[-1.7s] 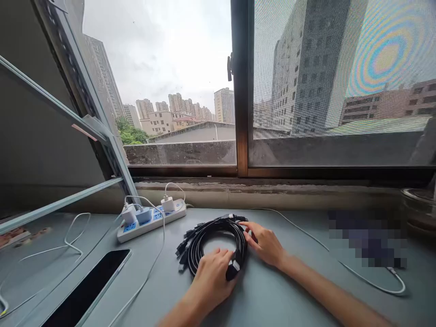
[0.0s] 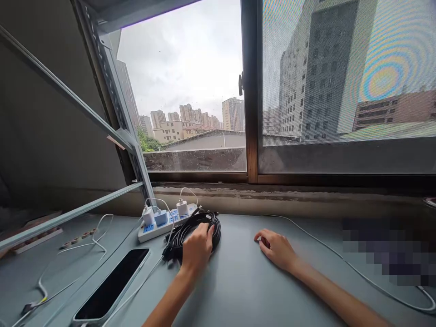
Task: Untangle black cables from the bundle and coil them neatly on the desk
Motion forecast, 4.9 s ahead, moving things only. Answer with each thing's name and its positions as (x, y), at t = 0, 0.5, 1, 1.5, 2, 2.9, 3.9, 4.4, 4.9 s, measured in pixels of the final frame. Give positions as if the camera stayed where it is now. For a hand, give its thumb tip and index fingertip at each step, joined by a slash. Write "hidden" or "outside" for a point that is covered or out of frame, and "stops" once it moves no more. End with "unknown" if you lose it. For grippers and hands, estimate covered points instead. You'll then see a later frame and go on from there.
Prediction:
bundle of black cables: (194, 235) (197, 236) (206, 234) stops
black HDMI cable: hidden hidden (188, 217) (178, 215) (207, 209) (266, 198) (259, 192) (262, 184) (281, 189)
left hand: (211, 228)/(211, 233) (218, 240)/(213, 244) (187, 215)/(190, 226) (188, 236)/(185, 241) unknown
right hand: (262, 242)/(256, 243) (263, 242)/(257, 243) (263, 242)/(257, 243) (263, 242)/(257, 242) (263, 239)/(256, 239) (275, 179)/(262, 194) (259, 164)/(250, 178) (309, 146)/(305, 153) (305, 150)/(293, 165)

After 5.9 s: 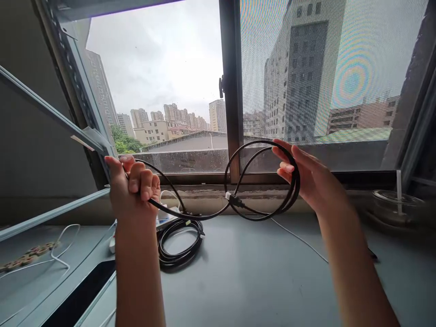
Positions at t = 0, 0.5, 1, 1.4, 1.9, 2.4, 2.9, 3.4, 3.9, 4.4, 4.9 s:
black HDMI cable: (235, 193) (235, 197) (246, 195) (233, 193) (242, 186) (245, 186) (230, 178) (227, 186) (231, 175) (247, 204) (263, 175)
left hand: (105, 152)/(132, 166) (163, 147)/(173, 162) (245, 165)/(238, 187) (226, 165)/(227, 176) (230, 155)/(226, 171) (201, 149)/(212, 160) (98, 162)/(135, 160) (99, 157)/(148, 166) (131, 153)/(166, 170) (239, 160)/(240, 200) (248, 169)/(226, 150)
right hand: (290, 147)/(274, 143) (265, 166)/(252, 153) (244, 197)/(237, 158) (244, 188)/(244, 154) (265, 157)/(256, 155) (269, 156)/(266, 160) (305, 148)/(302, 151) (245, 168)/(246, 166) (270, 152)/(269, 142) (246, 191)/(234, 167) (288, 156)/(280, 134)

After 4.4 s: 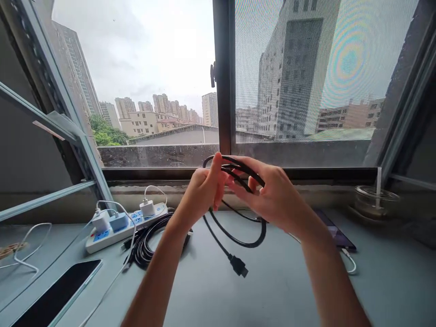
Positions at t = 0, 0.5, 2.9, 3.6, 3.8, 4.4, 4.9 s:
black HDMI cable: (235, 202) (253, 170) (235, 154) (225, 166) (236, 172) (259, 187) (234, 177)
left hand: (228, 154)/(228, 197) (238, 164)/(215, 144) (238, 169)/(244, 170) (209, 157)/(212, 160) (226, 161)/(221, 166) (219, 152)/(221, 186) (218, 147)/(205, 180)
right hand: (235, 188)/(222, 162) (280, 151)/(273, 127) (253, 159)/(252, 132) (240, 160)/(250, 136) (246, 156)/(255, 131) (257, 164)/(258, 144) (247, 155)/(251, 148)

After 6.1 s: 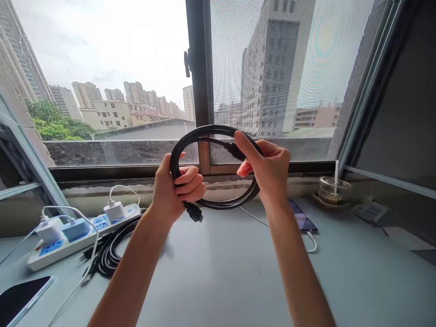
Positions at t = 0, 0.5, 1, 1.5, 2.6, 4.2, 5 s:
black HDMI cable: (217, 167) (179, 172) (189, 179) (216, 180) (200, 171) (204, 230) (204, 230)
left hand: (185, 154)/(170, 179) (153, 148)/(135, 175) (166, 146)/(155, 175) (215, 174)/(209, 185) (182, 163)/(183, 189) (196, 206)/(188, 212) (160, 214)/(154, 225)
right hand: (232, 134)/(246, 161) (187, 159)/(189, 174) (209, 153)/(210, 144) (213, 160)/(216, 152) (219, 157)/(222, 155) (223, 201)/(226, 200) (230, 158)/(229, 163)

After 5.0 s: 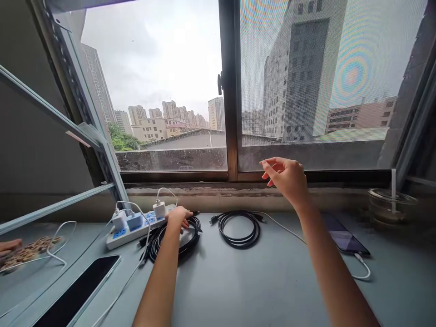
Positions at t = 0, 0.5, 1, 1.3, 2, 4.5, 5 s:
left hand: (195, 211)/(191, 220) (187, 206)/(185, 214) (188, 206)/(185, 213) (186, 211)/(179, 220) (193, 217)/(191, 211) unknown
right hand: (262, 162)/(261, 167) (258, 162)/(261, 172) (256, 159)/(267, 180) (257, 158)/(271, 176) (249, 164)/(256, 188) unknown

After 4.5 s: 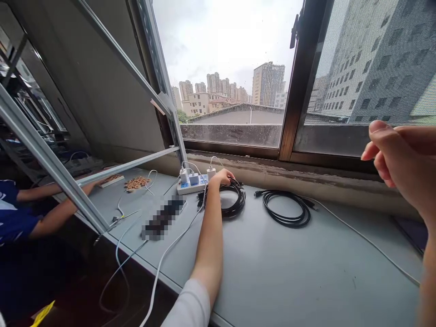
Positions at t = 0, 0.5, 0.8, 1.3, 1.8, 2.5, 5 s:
black HDMI cable: hidden hidden hidden (228, 187) (275, 167) (355, 209) (408, 222)

